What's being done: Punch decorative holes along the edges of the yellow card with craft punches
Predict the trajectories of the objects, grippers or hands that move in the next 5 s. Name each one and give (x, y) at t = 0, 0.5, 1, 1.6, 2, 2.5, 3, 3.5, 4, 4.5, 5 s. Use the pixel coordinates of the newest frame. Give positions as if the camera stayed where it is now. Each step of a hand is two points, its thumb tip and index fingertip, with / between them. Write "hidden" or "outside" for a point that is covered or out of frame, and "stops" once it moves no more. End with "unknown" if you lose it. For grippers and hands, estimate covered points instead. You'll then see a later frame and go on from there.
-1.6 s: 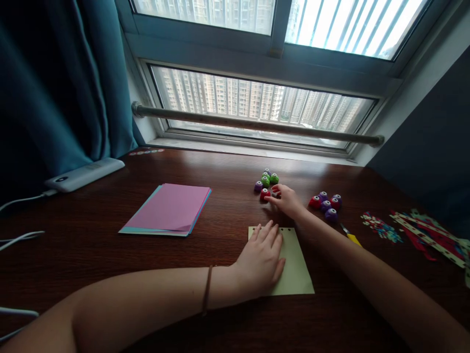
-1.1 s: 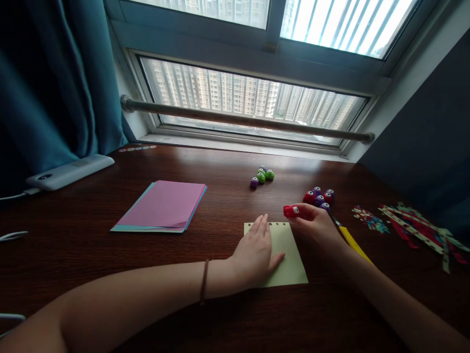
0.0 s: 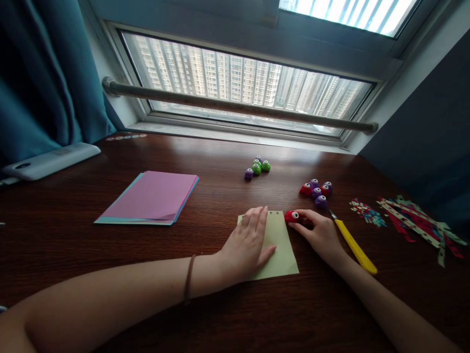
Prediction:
right hand: (292, 221)/(292, 214) (292, 219)/(292, 213) (292, 220)/(292, 214) (290, 223)/(290, 213) (286, 224)/(291, 216) (287, 225)/(289, 213) (291, 224)/(288, 214) (289, 225)/(290, 216) (294, 226)/(292, 215) (298, 225)/(294, 216) (301, 228)/(293, 218)

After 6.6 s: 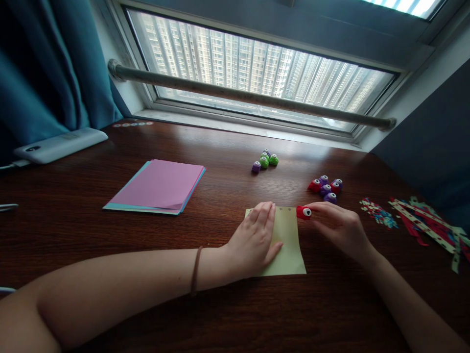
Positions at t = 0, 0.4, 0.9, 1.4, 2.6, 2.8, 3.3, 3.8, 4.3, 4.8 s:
yellow card: (282, 241) (282, 241) (282, 241) (283, 244) (254, 260) (257, 263) (273, 273) (271, 278) (267, 282) (278, 265)
red craft punch: (303, 212) (302, 215) (299, 219) (299, 213) (293, 226) (293, 228) (301, 224) (297, 229) (290, 236) (288, 228)
right hand: (313, 220)/(308, 209) (311, 222)/(307, 212) (309, 225)/(301, 216) (306, 222)/(303, 212) (306, 232)/(296, 222) (305, 235)/(296, 225) (311, 233)/(308, 220) (310, 237)/(302, 224) (303, 245)/(292, 231) (298, 235)/(290, 227)

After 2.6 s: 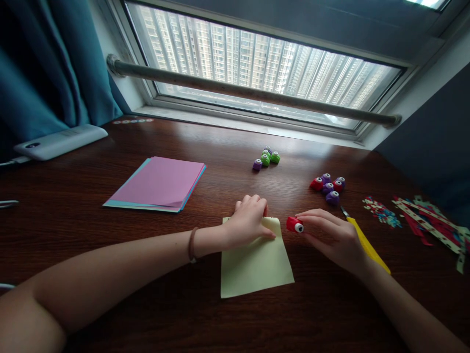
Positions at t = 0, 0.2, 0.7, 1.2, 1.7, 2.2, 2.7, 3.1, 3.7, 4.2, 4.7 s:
yellow card: (255, 258) (258, 261) (274, 272) (273, 277) (268, 281) (279, 264) (279, 256) (280, 256) (278, 259) stops
red craft punch: (295, 225) (295, 226) (303, 223) (299, 227) (292, 235) (290, 227) (290, 225) (290, 225) (293, 227) (295, 229) hidden
left hand: (275, 237)/(265, 218) (275, 228)/(269, 216) (293, 223)/(287, 233) (292, 228)/(283, 238) (287, 224)/(279, 235) (283, 278)/(270, 233) (285, 281)/(273, 230) (286, 282)/(275, 230) (299, 274)/(300, 220) (296, 273)/(301, 218) (296, 282)/(297, 225)
right hand: (308, 230)/(298, 221) (307, 233)/(298, 223) (314, 232)/(311, 218) (312, 236)/(305, 222) (305, 243)/(294, 230) (300, 234)/(291, 225) (299, 232)/(291, 222) (299, 231)/(293, 221) (301, 230)/(297, 212) (315, 206)/(305, 201) (280, 184)/(279, 180)

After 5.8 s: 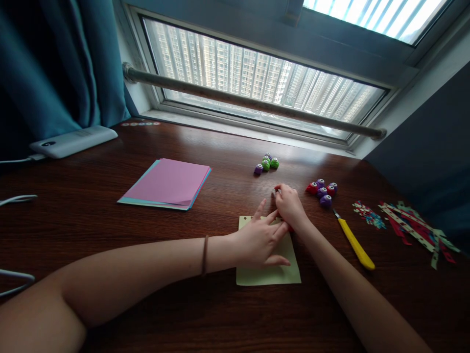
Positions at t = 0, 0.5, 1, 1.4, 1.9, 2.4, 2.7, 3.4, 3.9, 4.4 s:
red craft punch: hidden hidden (294, 225) (292, 221) (303, 205) (301, 221) (293, 231) (288, 237) stops
left hand: (293, 266)/(290, 226) (292, 268)/(291, 225) (294, 267)/(301, 216) (288, 256)/(289, 214) (289, 256)/(289, 216) (296, 244)/(292, 213) (294, 234)/(292, 232) (294, 235)/(285, 237) (295, 238)/(283, 241) (293, 234)/(282, 238)
right hand: (279, 193)/(274, 190) (279, 191)/(273, 188) (300, 211)/(297, 201) (294, 227)/(292, 207) (307, 209)/(302, 202) (308, 217)/(298, 210) (302, 227)/(298, 224) (301, 240)/(296, 237) (303, 237)/(300, 239) (303, 223)/(302, 230)

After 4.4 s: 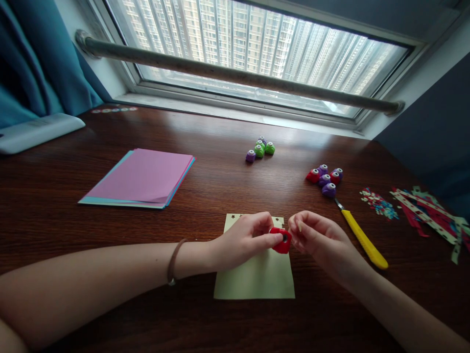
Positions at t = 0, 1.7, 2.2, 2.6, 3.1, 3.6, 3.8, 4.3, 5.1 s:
yellow card: (255, 266) (255, 266) (255, 266) (255, 266) (250, 221) (255, 230) (255, 230) (270, 264) (259, 256)
red craft punch: (281, 240) (281, 238) (282, 236) (285, 230) (312, 196) (311, 192) (310, 190) hidden hidden
purple craft punch: (250, 156) (250, 156) (250, 156) (250, 156) (250, 156) (250, 156) (250, 156) (250, 156) (269, 165)
left hand: (285, 238)/(273, 240) (283, 235)/(274, 239) (283, 237)/(275, 235) (285, 236)/(285, 226) (282, 261)/(281, 260) (282, 276)/(275, 274) (281, 275)/(275, 274) (278, 250)/(278, 230) (278, 246)/(269, 205)

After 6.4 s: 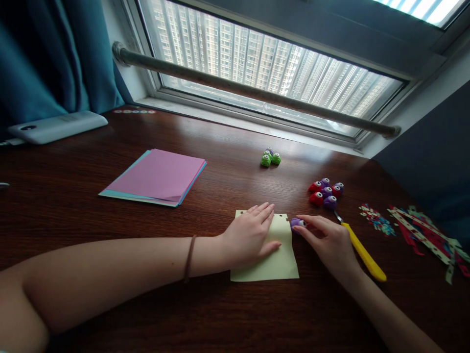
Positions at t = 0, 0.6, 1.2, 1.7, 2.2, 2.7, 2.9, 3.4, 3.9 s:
purple craft punch: (297, 225) (297, 227) (296, 227) (297, 227) (294, 228) (289, 231) stops
left hand: (281, 246)/(276, 212) (281, 246)/(276, 213) (281, 247)/(276, 212) (281, 246)/(277, 212) (282, 248)/(276, 213) (282, 248)/(276, 212) (283, 249)/(283, 212) (282, 251)/(294, 221) (282, 251)/(295, 227)
right hand: (297, 227)/(297, 219) (295, 228)/(295, 220) (297, 226)/(297, 222) (296, 227)/(296, 223) (294, 232)/(295, 223) (293, 235)/(288, 225) (293, 234)/(288, 226) (293, 234)/(289, 226) (293, 235)/(290, 222)

